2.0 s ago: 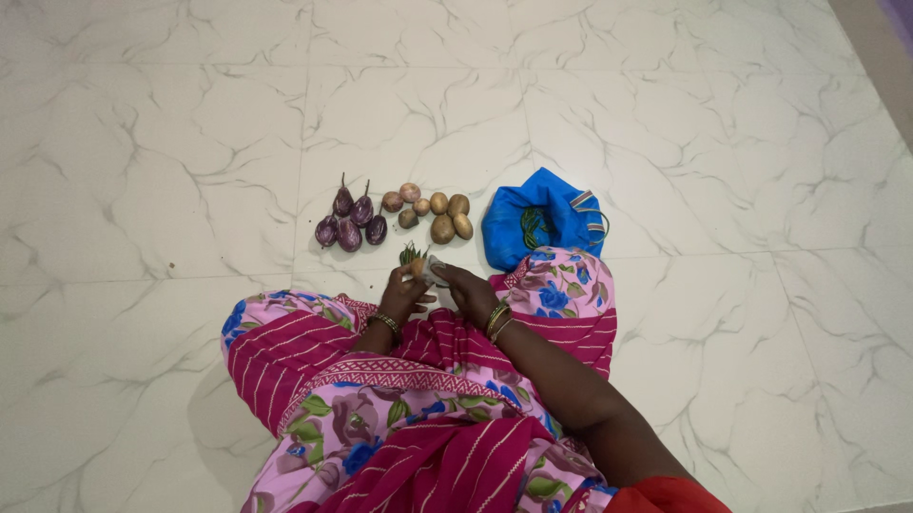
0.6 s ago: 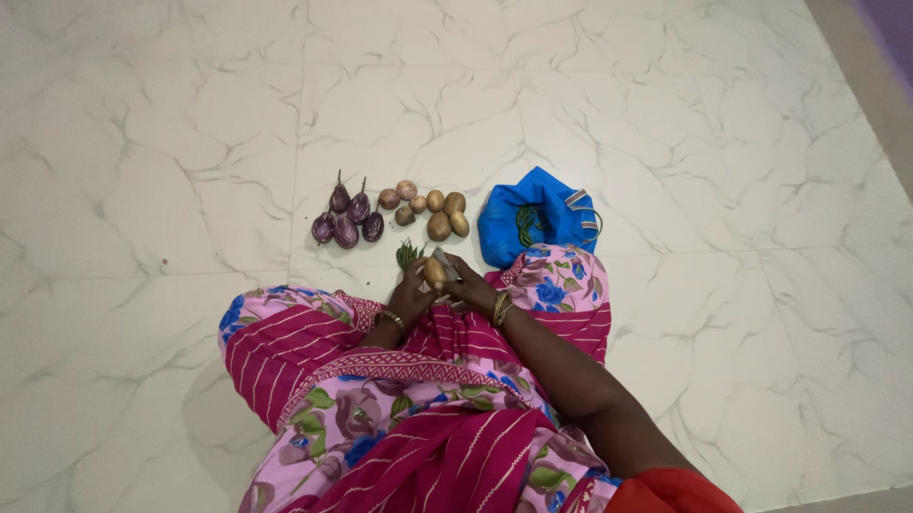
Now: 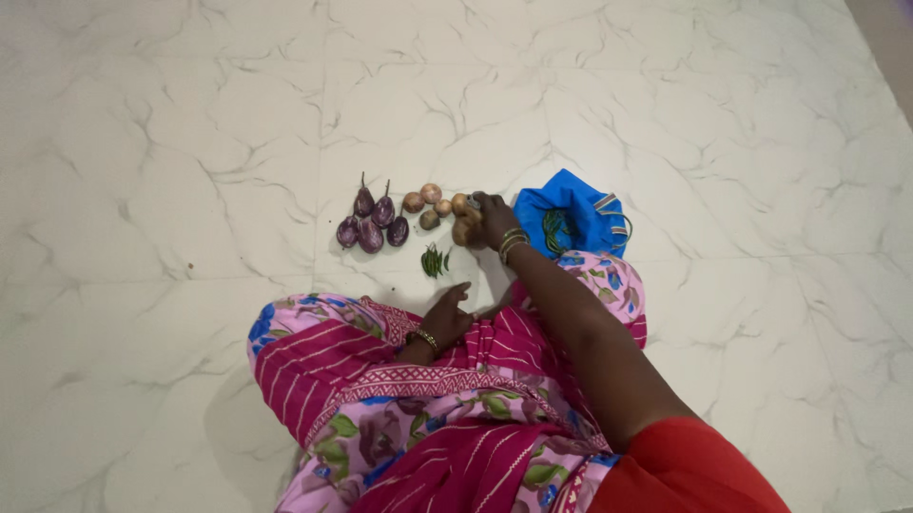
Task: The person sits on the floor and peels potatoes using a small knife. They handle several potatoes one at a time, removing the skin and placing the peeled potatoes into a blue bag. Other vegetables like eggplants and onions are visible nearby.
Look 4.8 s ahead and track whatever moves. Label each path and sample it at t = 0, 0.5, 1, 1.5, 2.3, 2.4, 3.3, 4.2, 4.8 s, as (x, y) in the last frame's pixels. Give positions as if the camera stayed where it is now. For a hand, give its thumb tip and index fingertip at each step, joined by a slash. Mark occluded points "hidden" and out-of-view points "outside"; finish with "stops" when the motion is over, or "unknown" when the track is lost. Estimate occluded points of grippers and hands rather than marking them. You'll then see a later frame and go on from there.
small grey cloth: (475, 204) (468, 208) (561, 206) (553, 240) (570, 224) (569, 225) (464, 301) stops
small bunch of green chilies: hidden hidden hidden hidden (562, 241) (567, 246) (462, 282) (455, 288) (449, 289)
left hand: (475, 317)/(466, 283) (478, 317)/(475, 291) (476, 320)/(475, 296) (479, 323)/(473, 299) (477, 322)/(474, 303) (475, 318)/(475, 301) (448, 279)/(455, 279) (450, 286)/(450, 285) (444, 285)/(444, 281)
right hand: (473, 229)/(475, 197) (474, 219)/(471, 200) (568, 194)/(557, 190) (549, 237)/(553, 233) (574, 218)/(562, 215) (578, 224)/(562, 216) (487, 307)/(460, 291) (474, 299)/(468, 280) (472, 306)/(463, 291)

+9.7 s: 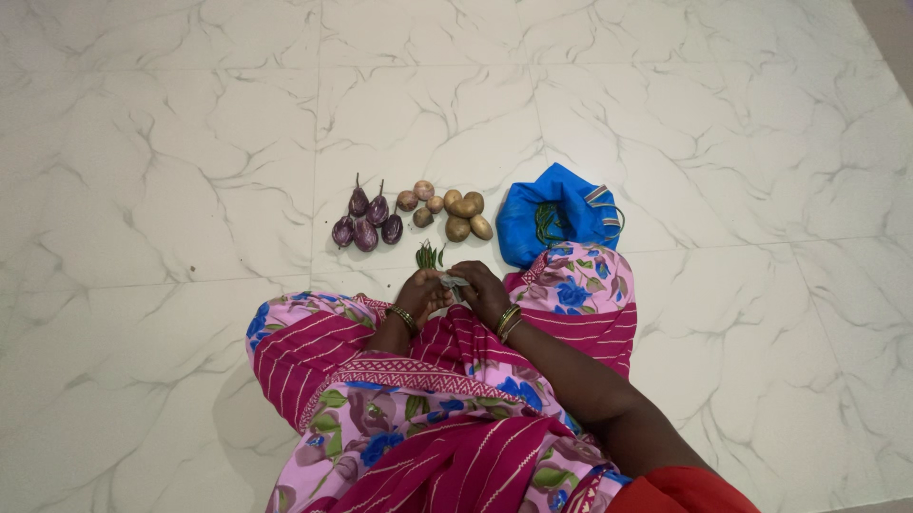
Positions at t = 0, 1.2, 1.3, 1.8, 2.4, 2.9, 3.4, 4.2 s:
small grey cloth: (454, 284) (454, 282) (454, 284) (454, 283) (454, 283) (457, 271) (582, 216) hidden
small bunch of green chilies: (439, 276) (437, 272) (437, 273) (435, 270) (437, 270) (405, 255) (418, 257) (418, 259)
left hand: (441, 277)/(441, 275) (430, 269)/(429, 268) (432, 271)/(432, 269) (428, 266)/(427, 265) (433, 267)/(432, 266) (407, 249)/(401, 254) (419, 254)/(407, 251) (418, 251)/(410, 253)
right hand: (460, 287)/(452, 271) (461, 288)/(451, 272) (461, 288)/(451, 272) (461, 287)/(451, 271) (462, 287)/(451, 270) (478, 272)/(465, 258) (584, 216)/(583, 207) (529, 233)/(524, 228)

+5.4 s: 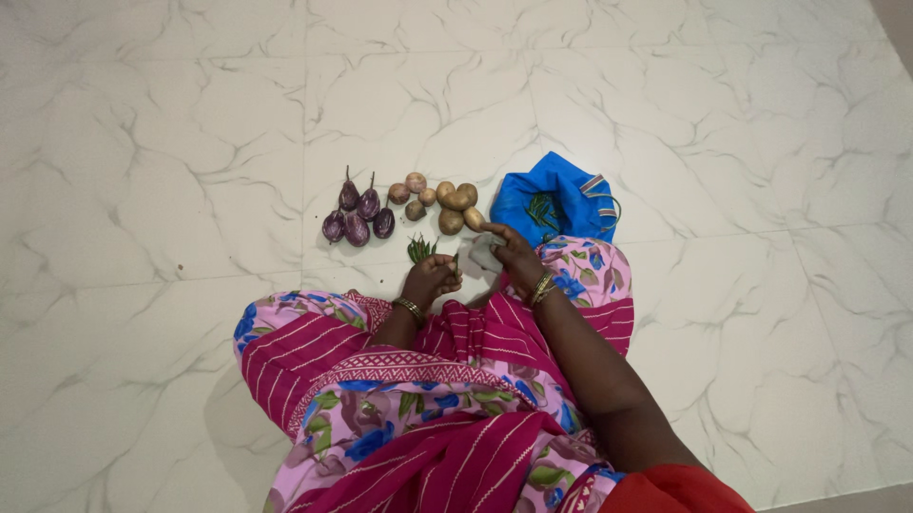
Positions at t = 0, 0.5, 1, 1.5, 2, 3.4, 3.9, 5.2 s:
small grey cloth: (484, 252) (458, 262) (460, 269) stops
left hand: (453, 264)/(454, 261) (444, 258)/(444, 257) (457, 273)/(458, 269) (447, 263)/(448, 259) (450, 265)/(450, 261) (448, 266)/(448, 263) (441, 260)/(438, 256) (434, 256)/(432, 252)
right hand: (491, 250)/(479, 231) (472, 271)/(456, 255) (472, 274)/(458, 258) stops

